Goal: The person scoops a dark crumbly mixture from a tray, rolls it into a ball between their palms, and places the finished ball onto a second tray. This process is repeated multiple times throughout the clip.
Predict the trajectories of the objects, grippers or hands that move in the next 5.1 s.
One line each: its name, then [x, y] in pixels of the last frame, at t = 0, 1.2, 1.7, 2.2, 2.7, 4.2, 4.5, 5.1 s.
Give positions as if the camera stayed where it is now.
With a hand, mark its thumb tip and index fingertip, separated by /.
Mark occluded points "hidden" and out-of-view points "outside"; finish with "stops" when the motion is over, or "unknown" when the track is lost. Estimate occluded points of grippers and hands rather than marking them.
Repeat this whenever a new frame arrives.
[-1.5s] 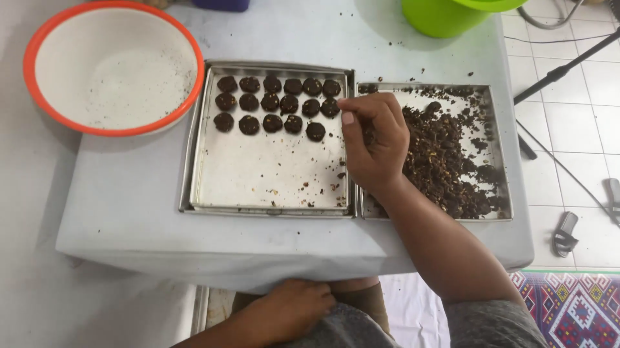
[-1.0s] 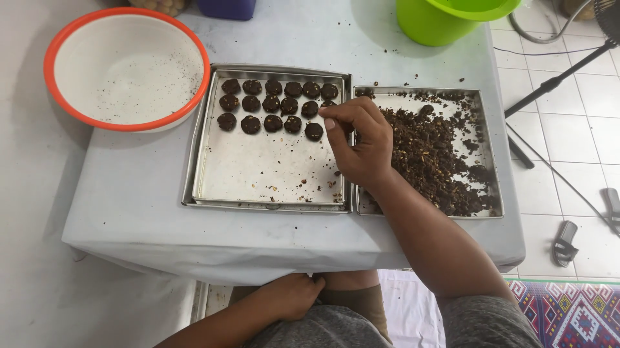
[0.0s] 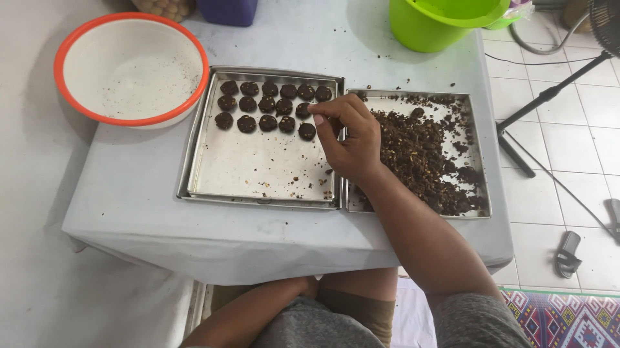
dark chocolate dough ball: [418, 113] [418, 113] [418, 113] [418, 111] [418, 109] hidden hidden [466, 110]
left hand: [327, 305]/[328, 293] [326, 322]/[315, 300] [298, 314]/[301, 304] [359, 311]/[359, 292] [352, 332]/[353, 313] [341, 133]/[344, 113] [329, 134]/[334, 122] [349, 125]/[358, 113]
right hand: [322, 112]/[311, 109] [325, 107]/[318, 103] [327, 106]/[320, 104] [408, 87]/[411, 73] [421, 111]/[414, 101] [449, 132]/[431, 136] [450, 147]/[442, 143] [493, 97]/[467, 94]

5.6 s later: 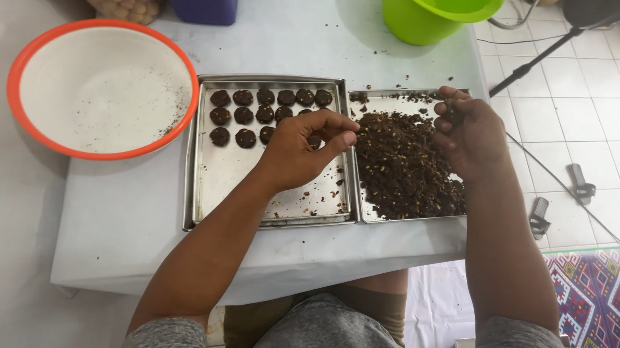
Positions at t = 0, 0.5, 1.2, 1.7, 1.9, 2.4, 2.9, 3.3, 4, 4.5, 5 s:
dark chocolate dough ball: [452, 114] [432, 108] [444, 99] [453, 93] hidden hidden hidden [369, 132] [360, 119] [357, 120] [351, 118]
left hand: [350, 136]/[356, 128] [352, 144]/[357, 140] [358, 156]/[361, 155] [363, 159]/[364, 156] [364, 160]/[366, 158] [365, 163]/[368, 159] [360, 144]/[367, 114] [366, 146]/[365, 117] [352, 128]/[358, 104] [348, 131]/[347, 111] [356, 138]/[354, 121]
right hand: [457, 105]/[442, 91] [434, 104]/[417, 97] [426, 95]/[415, 94] [478, 52]/[444, 81] [516, 49]/[488, 96] [526, 62]/[484, 96] [406, 104]/[410, 79] [360, 142]/[368, 127] [360, 135]/[367, 106] [360, 133]/[364, 107] [361, 135]/[362, 130]

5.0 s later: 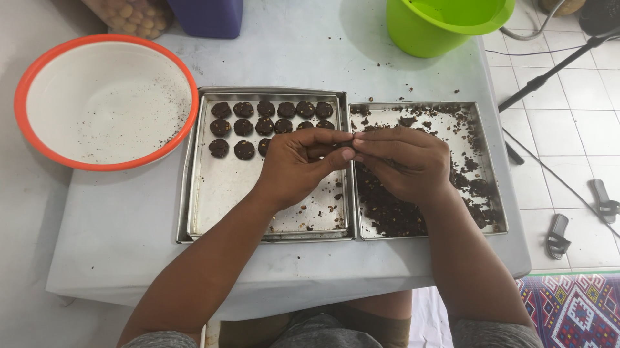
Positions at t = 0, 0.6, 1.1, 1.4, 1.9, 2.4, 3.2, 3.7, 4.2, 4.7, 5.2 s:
dark chocolate dough ball: [346, 133] [338, 132] [333, 129] hidden hidden hidden [243, 155] [246, 153] [250, 152] [253, 151] [256, 147]
left hand: [351, 154]/[350, 136] [330, 133]/[340, 116] [326, 128]/[322, 106] [304, 112]/[312, 86] [204, 102]/[271, 72] [235, 101]/[273, 66] [162, 107]/[224, 54] [172, 105]/[234, 65] [202, 99]/[260, 80] [192, 107]/[253, 86] [216, 113]/[279, 91]
right hand: [355, 151]/[355, 146] [434, 133]/[428, 130] [383, 132]/[380, 89] [319, 113]/[328, 119] [257, 186]/[245, 148] [271, 196]/[268, 135] [263, 206]/[245, 159] [263, 204]/[242, 149] [265, 189]/[253, 136] [271, 189]/[258, 146] [274, 192]/[257, 146]

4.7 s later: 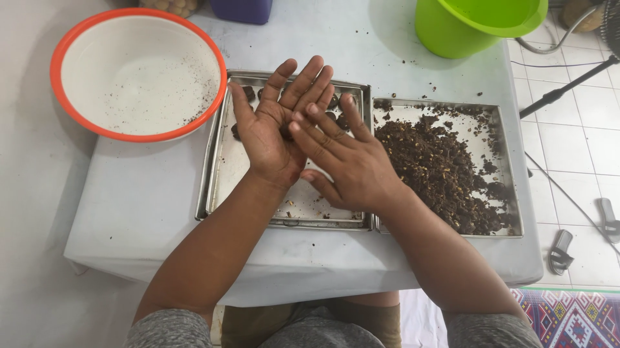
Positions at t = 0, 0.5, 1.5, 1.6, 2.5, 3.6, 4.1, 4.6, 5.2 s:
dark chocolate dough ball: [288, 131] [291, 128] [298, 123] [312, 127] [292, 140] hidden hidden hidden [312, 158]
left hand: [233, 83]/[295, 67] [256, 91]/[319, 74] [211, 92]/[285, 40] [243, 91]/[318, 55] [228, 89]/[293, 56] [208, 87]/[279, 50] [217, 88]/[295, 50] [252, 89]/[317, 75] [256, 105]/[340, 104]
right hand: [301, 172]/[294, 127] [308, 173]/[293, 127] [309, 173]/[303, 124] [317, 165]/[315, 110] [301, 196]/[287, 166] [293, 203]/[281, 153] [295, 197]/[281, 145] [293, 203]/[281, 152] [321, 164]/[303, 143]

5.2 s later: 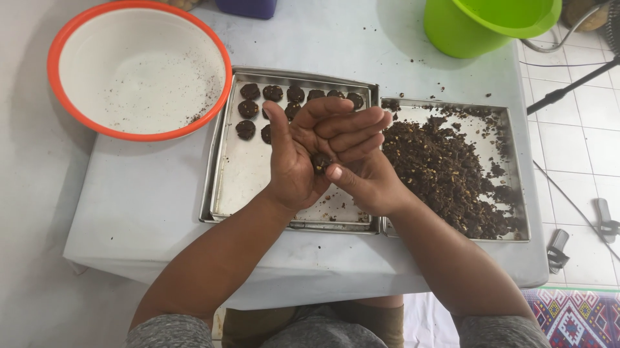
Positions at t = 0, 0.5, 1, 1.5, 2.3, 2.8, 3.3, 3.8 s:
dark chocolate dough ball: [322, 163] [321, 169] [321, 169] [318, 162] [324, 145] [335, 140] [319, 151] [299, 139]
left hand: [265, 108]/[353, 108] [261, 124]/[370, 116] [251, 125]/[356, 84] [239, 110]/[344, 64] [248, 102]/[329, 60] [254, 99]/[347, 79] [255, 97]/[346, 85] [232, 99]/[300, 74]
right hand: [331, 169]/[310, 146] [323, 172]/[317, 164] [321, 169]/[318, 155] [354, 169]/[317, 131] [330, 156]/[326, 136] [350, 147]/[344, 132] [339, 145]/[329, 137] [321, 181]/[311, 144]

